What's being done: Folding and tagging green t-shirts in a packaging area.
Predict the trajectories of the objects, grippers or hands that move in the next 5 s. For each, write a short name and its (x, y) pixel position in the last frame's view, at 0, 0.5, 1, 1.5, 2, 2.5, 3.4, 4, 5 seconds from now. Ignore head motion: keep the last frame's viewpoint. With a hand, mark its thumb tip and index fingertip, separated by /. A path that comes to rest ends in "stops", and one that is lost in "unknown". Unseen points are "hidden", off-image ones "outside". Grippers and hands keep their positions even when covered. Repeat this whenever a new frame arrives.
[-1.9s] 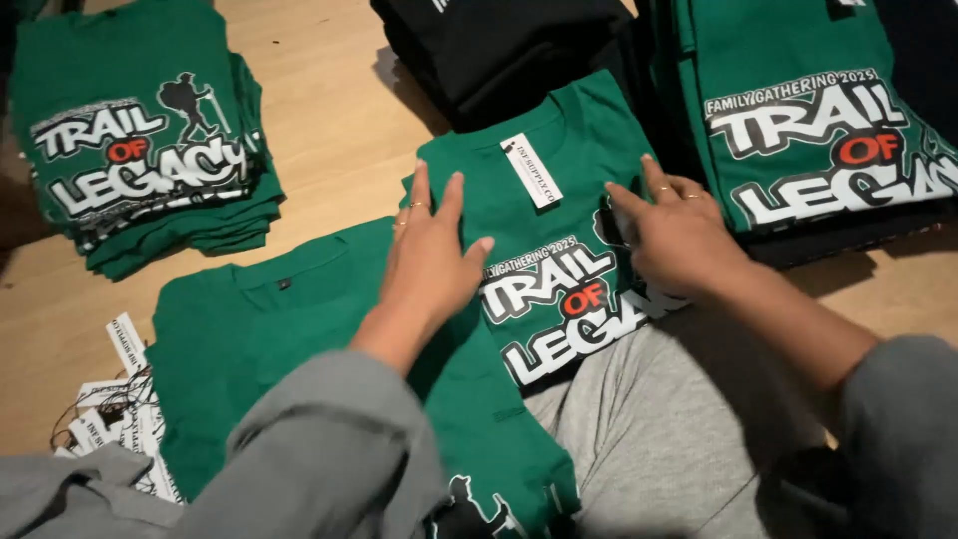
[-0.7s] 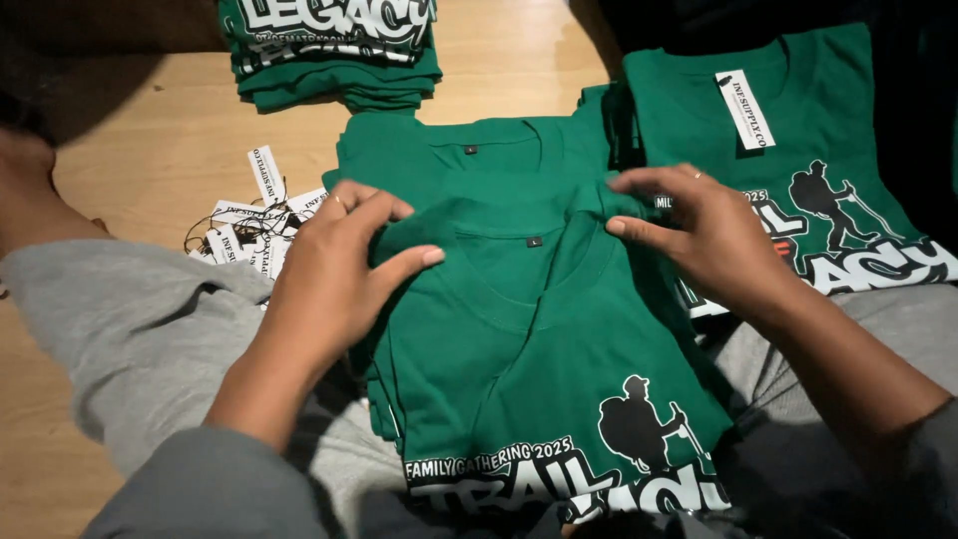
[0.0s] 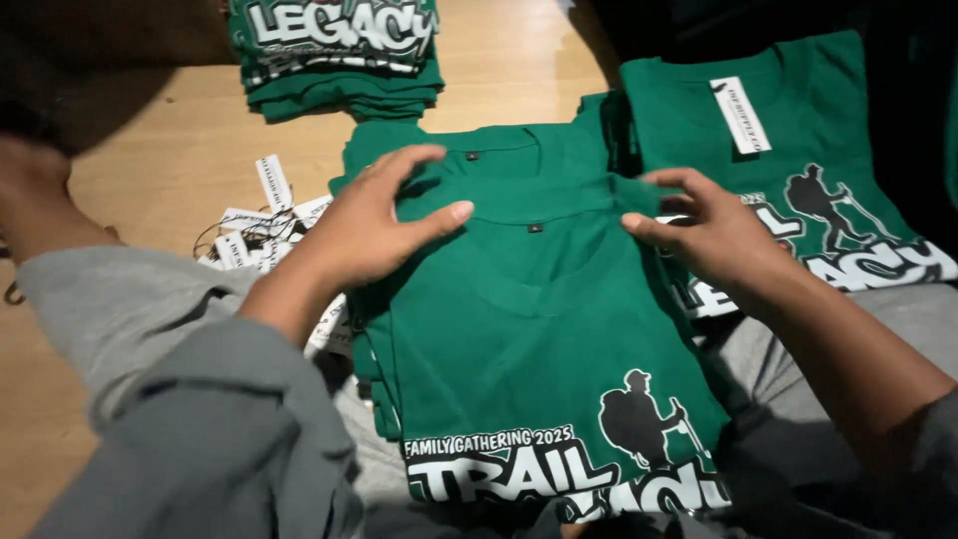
green printed t-shirt: (546, 352) (553, 330) (542, 309) (537, 305) (544, 283) (548, 279) (510, 265) (506, 271) (518, 323)
bunch of folded green t-shirts: hidden hidden (572, 479) (572, 479) (572, 479) (572, 479) (572, 479) (572, 479) outside
left hand: (463, 218)/(439, 160) (465, 234)/(445, 198) (419, 179)/(377, 180) (388, 202)/(370, 179) (429, 165)/(382, 166) (466, 172)/(413, 152) (404, 202)/(368, 109) (364, 340)/(381, 344) (433, 400)/(389, 379)
right hand: (630, 229)/(649, 187) (629, 185)/(651, 155) (624, 215)/(646, 198) (612, 181)/(626, 172) (633, 194)/(669, 196) (655, 185)/(665, 176) (591, 182)/(612, 81) (666, 296)/(653, 299) (637, 346)/(630, 327)

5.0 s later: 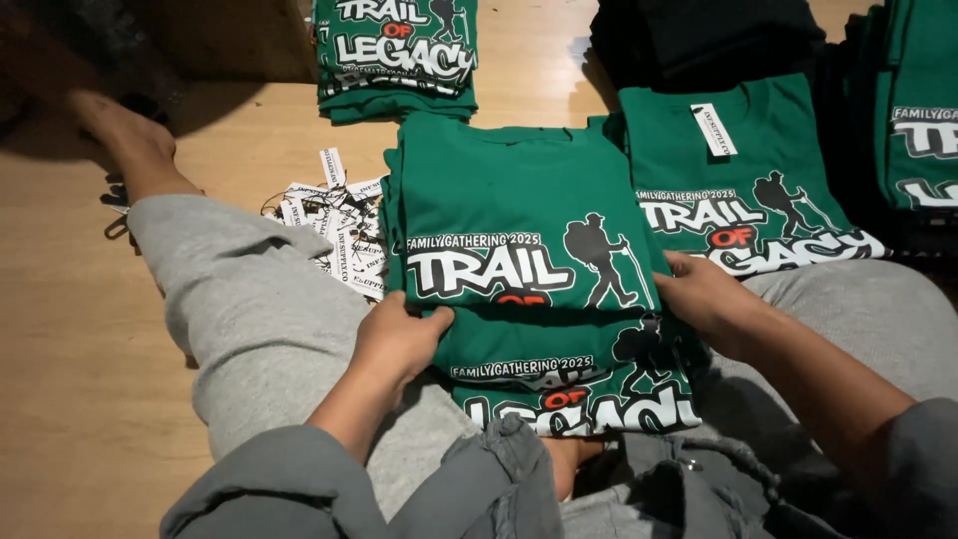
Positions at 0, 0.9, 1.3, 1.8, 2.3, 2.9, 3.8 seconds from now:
green printed t-shirt: (524, 222) (532, 221) (531, 221) (529, 225) (546, 217) stops
bunch of folded green t-shirts: (566, 356) (579, 353) (576, 350) (650, 334) (674, 315) (828, 263) (765, 244)
left hand: (449, 311)/(412, 305) (453, 284)/(364, 276) (434, 263)/(411, 269) (426, 264)/(415, 282) (538, 244)/(545, 229) (709, 264)/(666, 253) (638, 176)/(578, 156)
right hand: (619, 273)/(617, 270) (644, 275)/(635, 267) (633, 258)/(634, 255) (712, 246)/(723, 233) (711, 246)/(702, 235) (901, 206)/(875, 193) (866, 193)/(925, 204)

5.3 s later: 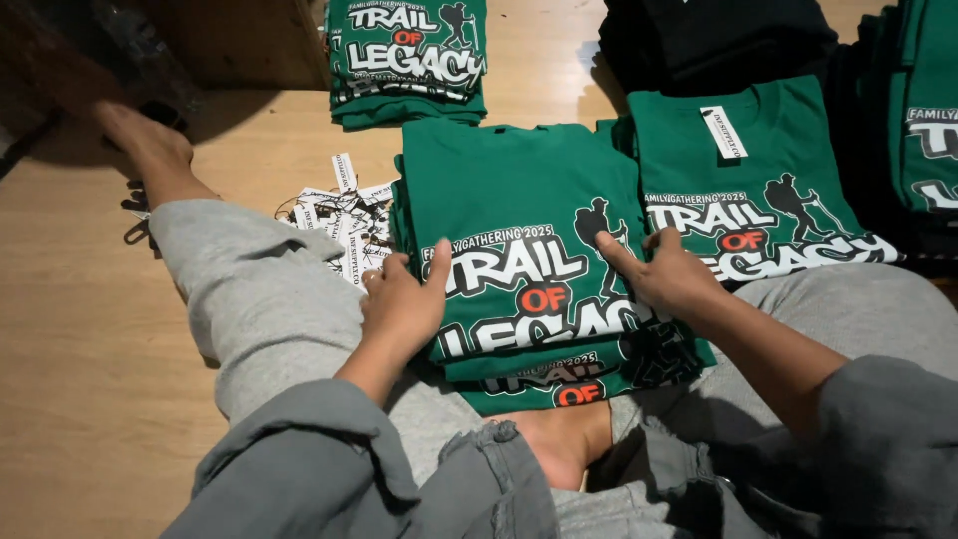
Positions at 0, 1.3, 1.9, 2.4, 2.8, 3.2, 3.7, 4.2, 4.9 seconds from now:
bunch of folded green t-shirts: (531, 255) (533, 285) stops
white hang tag with string: hidden hidden hidden hidden hidden hidden (417, 295) (430, 312) (428, 319)
left hand: (444, 241)/(404, 264) (502, 241)/(476, 198) (389, 294)/(374, 288) (396, 283)/(379, 279) (374, 262)/(364, 255) (404, 242)/(399, 213) (521, 214)/(531, 195) (552, 258)/(558, 230) (532, 248)/(543, 236)
right hand: (590, 236)/(644, 257) (572, 266)/(574, 190) (524, 273)/(526, 215) (536, 283)/(531, 224) (535, 284)/(532, 224) (536, 284)/(533, 225) (537, 285)/(538, 224) (568, 270)/(554, 250) (567, 275)/(578, 279)

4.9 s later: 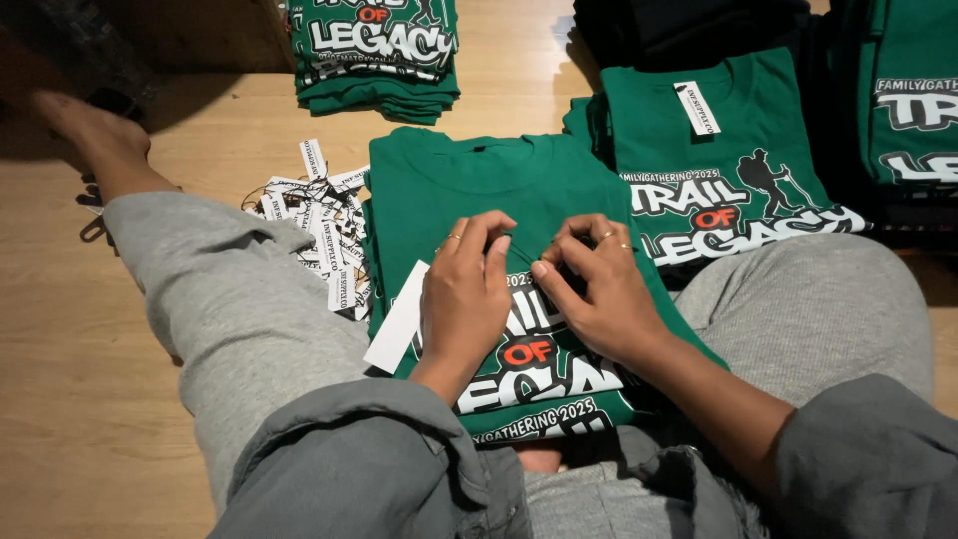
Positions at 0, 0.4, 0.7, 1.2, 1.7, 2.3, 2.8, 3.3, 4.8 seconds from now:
white hang tag with string: (397, 317) (390, 330) (388, 328) (389, 329) (388, 329) (389, 331) (385, 287) hidden hidden
left hand: (501, 242)/(512, 229) (454, 237)/(475, 223) (536, 252)/(536, 228) (538, 256)/(522, 260) (531, 257)/(544, 226) (541, 259)/(537, 255) (492, 187)/(486, 189) (466, 154)/(463, 157) (472, 148)/(471, 144)
right hand: (538, 268)/(551, 271) (544, 264)/(547, 259) (555, 257)/(556, 250) (545, 260)/(552, 258) (548, 256)/(557, 260) (553, 254)/(565, 266) (530, 236)/(517, 190) (493, 156)/(485, 147) (491, 141)/(487, 138)

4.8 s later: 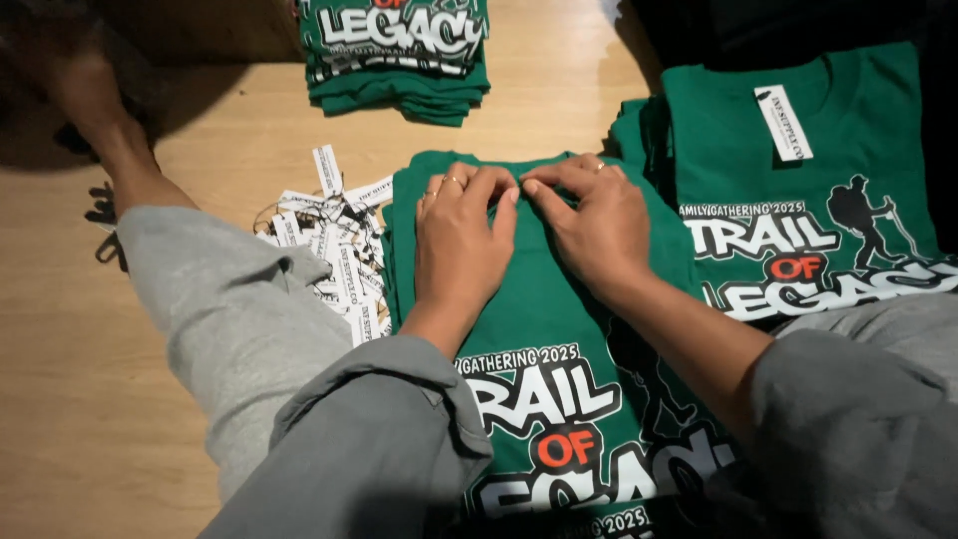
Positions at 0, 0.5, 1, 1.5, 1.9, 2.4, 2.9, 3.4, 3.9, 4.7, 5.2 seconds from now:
left hand: (509, 199)/(507, 194) (508, 197)/(513, 189) (504, 198)/(513, 188) (515, 190)/(521, 187) (516, 194)/(519, 188) (514, 191)/(524, 177) (518, 193)/(522, 191) (519, 202)/(521, 196) (516, 201)/(516, 195) (517, 200)/(519, 199) (514, 199)/(512, 202)
right hand: (531, 187)/(527, 182) (526, 195)/(527, 188) (524, 196)/(528, 187) (529, 195)/(537, 191) (538, 196)/(542, 191) (533, 197)/(535, 190) (533, 198)/(536, 188) (534, 197)/(539, 196) (533, 200)/(537, 190) (549, 186)/(550, 185) (659, 139)/(658, 135)

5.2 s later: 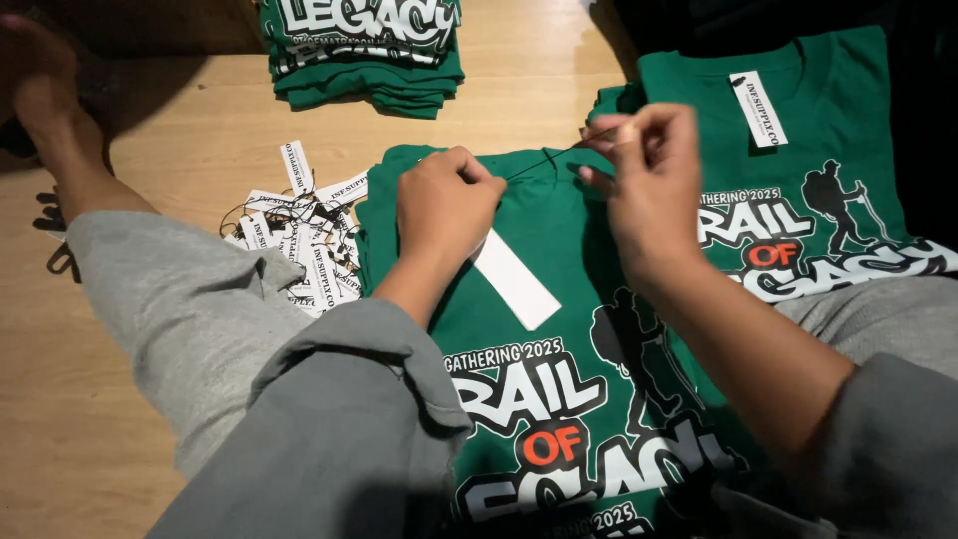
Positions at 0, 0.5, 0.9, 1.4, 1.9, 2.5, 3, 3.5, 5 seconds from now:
white hang tag with string: (513, 279) (465, 232) (480, 240) (479, 210) (497, 227) (485, 228) (481, 222) stops
left hand: (489, 191)/(487, 195) (444, 159)/(459, 147) (477, 202)/(475, 203) (485, 179)/(456, 146) (550, 233)/(510, 170) (525, 239)/(496, 186) (505, 225)/(491, 188) stops
right hand: (633, 126)/(633, 122) (566, 202)/(573, 193) (564, 204)/(570, 198) (564, 204)/(573, 197) (572, 208)/(578, 208) (565, 186)/(563, 186) (506, 229)/(505, 215) (498, 234)/(515, 231) (511, 237)/(506, 212)

